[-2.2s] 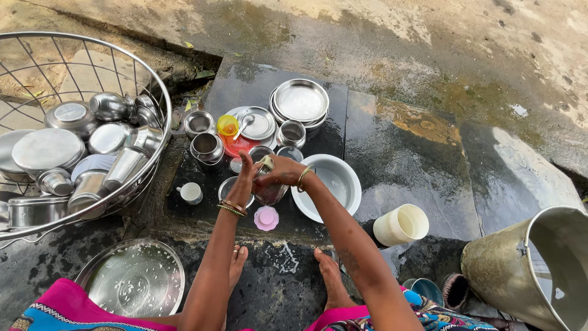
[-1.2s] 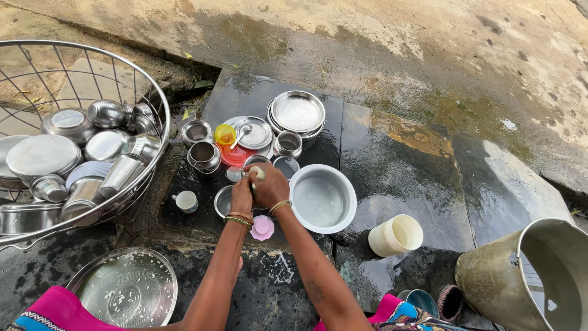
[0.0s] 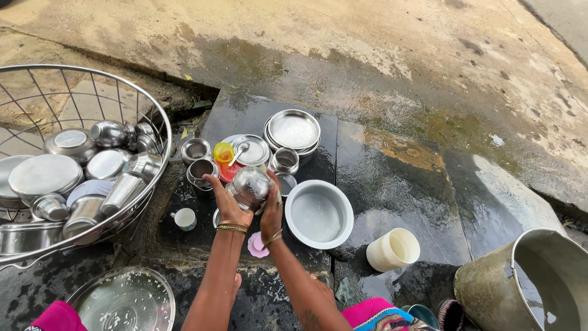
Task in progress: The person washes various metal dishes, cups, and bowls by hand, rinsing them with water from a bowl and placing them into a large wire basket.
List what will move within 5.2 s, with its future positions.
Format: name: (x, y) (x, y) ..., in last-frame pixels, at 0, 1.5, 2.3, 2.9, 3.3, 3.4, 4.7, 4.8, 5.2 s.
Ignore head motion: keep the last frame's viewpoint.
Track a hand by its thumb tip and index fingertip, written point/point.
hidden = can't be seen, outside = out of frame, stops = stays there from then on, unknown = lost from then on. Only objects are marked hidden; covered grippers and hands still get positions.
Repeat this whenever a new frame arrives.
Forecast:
small round steel pot: (250, 187) (248, 191) (246, 189) (256, 195) (255, 199) (264, 197) (264, 204) (269, 201) (264, 198)
yellow scrubbing cloth: (265, 172) (246, 181) (260, 196) (256, 177) (250, 185) (249, 174) (261, 186) (275, 179) (295, 199)
left hand: (202, 178)/(231, 170) (217, 175)/(246, 165) (207, 180)/(232, 174) (247, 183)/(259, 178) (231, 184)/(252, 173) (243, 187)/(253, 174) (234, 181)/(260, 178) (242, 181)/(259, 183) (240, 179)/(257, 184)
right hand: (275, 185)/(268, 172) (246, 181)/(245, 173) (259, 185)/(255, 175) (251, 181)/(254, 177) (251, 186)/(253, 178) (253, 175)/(255, 171) (256, 203)/(269, 181) (267, 190)/(264, 194) (301, 180)/(289, 181)

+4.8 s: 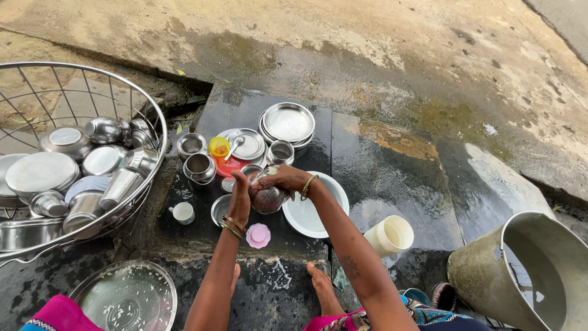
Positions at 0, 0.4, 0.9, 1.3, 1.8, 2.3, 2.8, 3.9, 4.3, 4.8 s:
small round steel pot: (266, 194) (260, 190) (267, 192) (259, 194) (251, 194) (255, 193) (260, 205) (263, 213) (261, 209) (256, 205)
yellow scrubbing cloth: (270, 172) (291, 191) (284, 188) hidden hidden hidden hidden hidden hidden (252, 200)
left hand: (238, 174)/(256, 177) (236, 172)/(253, 176) (272, 181)/(270, 178) (247, 176)/(259, 172) (239, 179)/(251, 176) (249, 182)/(252, 175) (256, 189)/(260, 184) (263, 199)/(265, 197) (262, 192)/(261, 189) (248, 190)/(255, 187)
right hand: (262, 182)/(261, 187) (296, 171)/(284, 173) (275, 181)/(273, 190) (261, 213)/(255, 199) (254, 210)/(244, 198) (253, 207)/(252, 203) (245, 225)/(253, 202) (258, 229)/(256, 220) (259, 220)/(254, 205) (242, 212)/(249, 205)

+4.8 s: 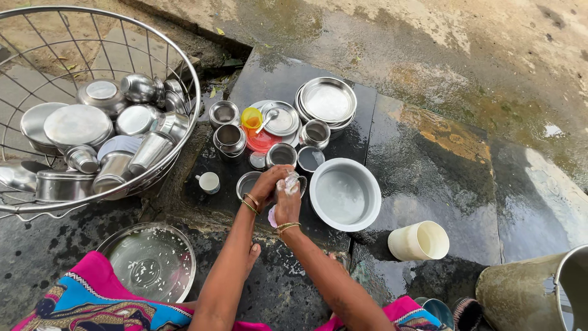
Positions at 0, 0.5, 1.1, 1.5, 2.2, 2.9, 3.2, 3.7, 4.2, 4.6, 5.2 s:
small round steel pot: (290, 186) (294, 190) (289, 190) (297, 184) (285, 188) (279, 195) (275, 195) (270, 196) (282, 190) (275, 204) (274, 190)
yellow scrubbing cloth: (291, 184) (291, 187) (290, 191) (290, 193) (298, 263) stops
straight-sided steel container: (250, 187) (250, 187) (250, 187) (260, 183) (254, 182) (256, 197) (255, 196) (241, 193) (243, 183) (243, 185) (243, 188)
left hand: (286, 170)/(293, 167) (300, 172)/(303, 173) (290, 175)/(287, 172) (263, 172)/(263, 170) (253, 194)/(255, 194) (259, 209)/(254, 208) (260, 212)/(259, 210) (248, 211)/(252, 200) (245, 203)/(245, 201) (256, 196)/(249, 191) (256, 172)/(269, 184)
right hand: (277, 191)/(284, 185) (280, 204)/(287, 188) (280, 203)/(277, 193) (286, 193)/(289, 187) (267, 233)/(275, 216) (296, 187)/(286, 189) (288, 182)/(277, 191) (270, 212)/(266, 209) (278, 208)/(278, 205) (276, 204)/(278, 207) (292, 178)/(283, 175)

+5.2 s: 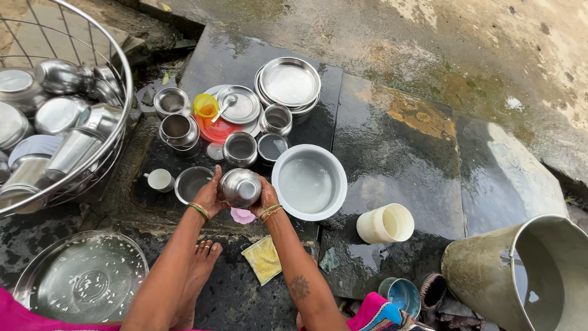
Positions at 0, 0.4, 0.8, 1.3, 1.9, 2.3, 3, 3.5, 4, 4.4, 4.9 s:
small round steel pot: (240, 188) (288, 165) (302, 174) (306, 177) (316, 180) (313, 182) (307, 186) (312, 179) (305, 196) (320, 188) (314, 181)
left hand: (219, 169)/(235, 181) (285, 160)/(283, 163) (306, 168)/(307, 172) (305, 204)/(310, 185) (306, 190)/(307, 181) (310, 195)/(308, 189) (305, 199)/(304, 191) (314, 172)/(310, 177) (323, 188)/(308, 171) (316, 200)/(315, 165) (306, 198)/(318, 171)
right hand: (259, 173)/(248, 171) (333, 178)/(326, 176) (329, 167)/(320, 166) (330, 174)/(330, 171) (320, 185)/(329, 172) (319, 186)/(326, 173) (317, 176)/(318, 176) (321, 182)/(317, 177) (319, 187)/(308, 190) (337, 175)/(332, 173) (311, 186)/(307, 179)

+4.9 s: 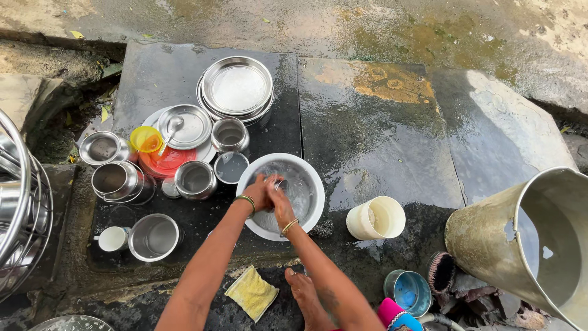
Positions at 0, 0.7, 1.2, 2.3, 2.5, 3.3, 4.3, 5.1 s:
small round steel pot: (274, 188) (274, 189) (263, 184) (271, 188) (268, 195) (281, 192) (258, 193) (273, 181)
left hand: (269, 210)/(277, 176) (273, 209)/(272, 172) (265, 183)/(259, 173) (282, 198)/(261, 177) (275, 194)/(264, 174) (262, 209)/(256, 183) (246, 176)/(247, 177) (285, 188)/(267, 157)
right hand: (271, 196)/(267, 188) (299, 175)/(289, 171) (290, 166)/(281, 163) (292, 170)/(287, 170) (269, 188)/(270, 193) (278, 208)/(279, 205) (288, 165)/(278, 169) (294, 173)/(289, 169)

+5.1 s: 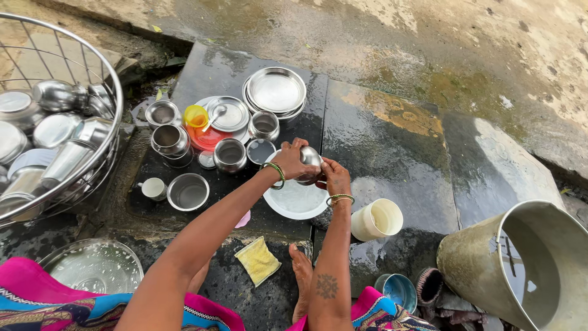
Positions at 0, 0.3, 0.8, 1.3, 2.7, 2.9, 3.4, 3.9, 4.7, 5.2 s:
small round steel pot: (307, 164) (321, 161) (354, 173) (318, 184) (49, 119) stops
yellow scrubbing cloth: (258, 261) (258, 261) (258, 261) (258, 261) (258, 261) (258, 261) (258, 261) (253, 245) (265, 248) (381, 232)
straight-sided steel container: (188, 191) (188, 191) (188, 191) (188, 191) (188, 191) (188, 191) (196, 182) (209, 186) (234, 192) (244, 192)
left hand: (317, 171)/(304, 145) (321, 184)/(323, 141) (351, 180)/(357, 145) (323, 205)/(336, 166) (99, 69)/(93, 62) (204, 139)/(201, 135) (212, 202)/(210, 195) (225, 196)/(222, 192) (220, 174)/(227, 179) (238, 173)/(243, 180)
right hand: (324, 163)/(320, 159) (334, 162)/(329, 158) (328, 158)/(323, 156) (283, 186)/(284, 187) (277, 183)/(280, 179) (279, 186)/(282, 187) (286, 206)/(283, 192) (242, 267)/(246, 246) (260, 238)/(257, 231) (368, 222)/(360, 218)

